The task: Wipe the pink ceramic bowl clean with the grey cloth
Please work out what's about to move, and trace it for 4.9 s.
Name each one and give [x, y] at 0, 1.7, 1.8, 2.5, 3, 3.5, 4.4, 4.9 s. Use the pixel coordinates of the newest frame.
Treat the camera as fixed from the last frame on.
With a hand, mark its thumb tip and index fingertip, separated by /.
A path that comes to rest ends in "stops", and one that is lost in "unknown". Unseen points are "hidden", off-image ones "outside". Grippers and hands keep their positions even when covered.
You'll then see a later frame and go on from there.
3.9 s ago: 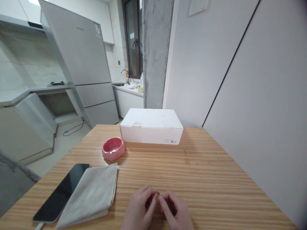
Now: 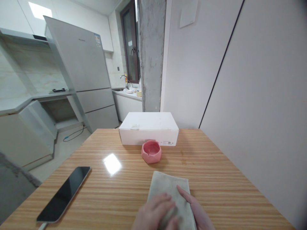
pink ceramic bowl: [151, 152] [146, 167] [146, 162] [150, 161] [152, 158] [144, 170] [145, 171] [154, 157]
grey cloth: [170, 195] [149, 149] [149, 149] [154, 153] [152, 152] [150, 160] [151, 160] [156, 152]
left hand: [169, 204]/[171, 188] [151, 148]/[156, 147] [150, 148]/[156, 147] [149, 147]/[158, 154] [151, 148]/[158, 149] [150, 149]/[157, 157] [151, 150]/[158, 158] [152, 151]/[160, 151]
right hand: [174, 185]/[167, 185] [158, 179]/[149, 159] [158, 177]/[149, 158] [159, 178]/[150, 166] [158, 172]/[151, 162] [152, 184]/[146, 173] [152, 184]/[147, 176] [160, 170]/[154, 159]

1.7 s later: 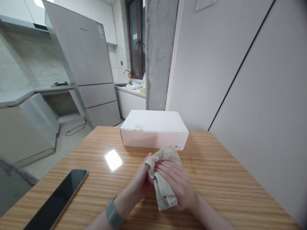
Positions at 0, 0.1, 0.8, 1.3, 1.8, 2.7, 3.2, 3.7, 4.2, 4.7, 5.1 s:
pink ceramic bowl: [151, 178] [151, 173] [156, 172] [158, 168] [148, 183] [149, 184] [160, 168] [154, 175] [154, 177] [152, 181] [158, 167]
grey cloth: [164, 176] [164, 175] [169, 180] [169, 174] [163, 189] [164, 190] [173, 173] [166, 181] [167, 186] [166, 190] [171, 176]
left hand: [157, 155]/[162, 153] [156, 154]/[162, 154] [155, 154]/[165, 163] [157, 156]/[165, 157] [156, 157]/[164, 166] [156, 158]/[164, 167] [158, 160]/[167, 159] [158, 158]/[164, 164] [153, 155]/[161, 166] [157, 161]/[162, 164] [156, 159]/[162, 158]
right hand: [165, 195]/[155, 170] [165, 192]/[154, 168] [166, 195]/[155, 177] [165, 187]/[157, 172] [158, 203]/[150, 186] [159, 204]/[151, 191] [167, 184]/[160, 169] [160, 194]/[155, 181] [163, 202]/[154, 182] [161, 205]/[155, 188] [165, 187]/[158, 172]

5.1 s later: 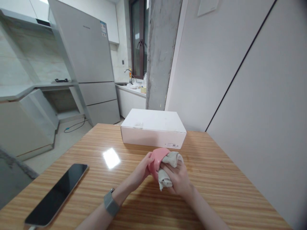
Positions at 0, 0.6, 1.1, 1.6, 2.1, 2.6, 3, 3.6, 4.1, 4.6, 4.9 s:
pink ceramic bowl: [157, 163] [153, 172] [158, 165] [157, 166] [159, 167] [157, 168] [155, 172] [159, 162] [152, 174] [158, 168] [152, 174]
grey cloth: [168, 170] [165, 179] [171, 174] [168, 174] [172, 173] [169, 175] [168, 183] [171, 171] [164, 181] [171, 174] [165, 181]
left hand: [155, 156]/[160, 154] [153, 154]/[156, 160] [154, 154]/[160, 158] [156, 154]/[164, 161] [154, 152]/[168, 159] [160, 158]/[166, 158] [153, 153]/[163, 161] [160, 164]/[162, 157] [155, 156]/[160, 158] [154, 154]/[160, 161] [155, 156]/[159, 162]
right hand: [162, 181]/[157, 167] [160, 193]/[154, 178] [166, 186]/[161, 167] [163, 187]/[158, 168] [168, 185]/[160, 170] [164, 185]/[159, 173] [162, 196]/[156, 178] [164, 180]/[159, 166] [158, 195]/[153, 178] [165, 188]/[159, 169] [159, 195]/[153, 177]

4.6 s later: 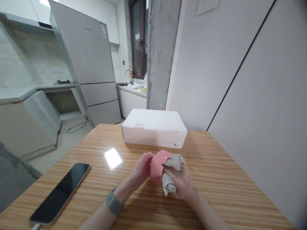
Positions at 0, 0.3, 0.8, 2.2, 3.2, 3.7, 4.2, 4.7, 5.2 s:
pink ceramic bowl: [158, 167] [153, 173] [156, 167] [157, 166] [163, 165] [152, 176] [155, 170] [159, 164] [159, 166]
grey cloth: [171, 173] [165, 180] [169, 174] [168, 173] [176, 168] [164, 184] [172, 171] [171, 167] [175, 152]
left hand: [154, 154]/[161, 160] [155, 155]/[160, 161] [153, 151]/[162, 158] [159, 157]/[164, 156] [160, 162]/[167, 158] [156, 156]/[162, 164] unknown
right hand: [166, 187]/[159, 168] [160, 194]/[154, 176] [163, 187]/[157, 169] [164, 182]/[158, 172] [171, 176]/[164, 170] [159, 197]/[153, 182] [166, 182]/[159, 167] [165, 176]/[158, 167] [171, 164]/[167, 150]

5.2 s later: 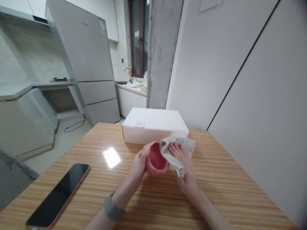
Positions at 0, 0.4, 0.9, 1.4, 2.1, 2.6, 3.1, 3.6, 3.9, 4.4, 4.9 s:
pink ceramic bowl: [162, 166] [162, 168] [162, 167] [167, 175] [167, 176] [165, 162] [164, 169] [166, 171] [163, 161] [164, 174] [166, 164]
grey cloth: [178, 152] [178, 155] [175, 157] [175, 157] [174, 157] [176, 154] [176, 155] [176, 157] [177, 154] [174, 157] [178, 153]
right hand: [174, 165]/[170, 150] [177, 152]/[169, 152] [174, 153]/[166, 154] [175, 152]/[168, 153] [176, 154]/[171, 153] [177, 158]/[172, 152] [178, 155]/[171, 151] [178, 154]/[172, 151] [178, 154]/[172, 151] [177, 155]/[168, 153] [179, 152]/[174, 148]

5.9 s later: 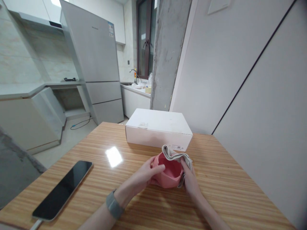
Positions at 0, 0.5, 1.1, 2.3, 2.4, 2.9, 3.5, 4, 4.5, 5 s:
pink ceramic bowl: [168, 171] [166, 164] [168, 172] [168, 172] [167, 171] [167, 171] [163, 162] [164, 166] [167, 173] [169, 175]
left hand: [165, 166]/[166, 158] [160, 157]/[155, 153] [159, 160]/[164, 160] [159, 160]/[166, 163] [158, 161]/[165, 162] [159, 158]/[166, 158] [158, 157]/[159, 150] [159, 158]/[164, 158] [159, 161]/[164, 162] [159, 159]/[166, 161]

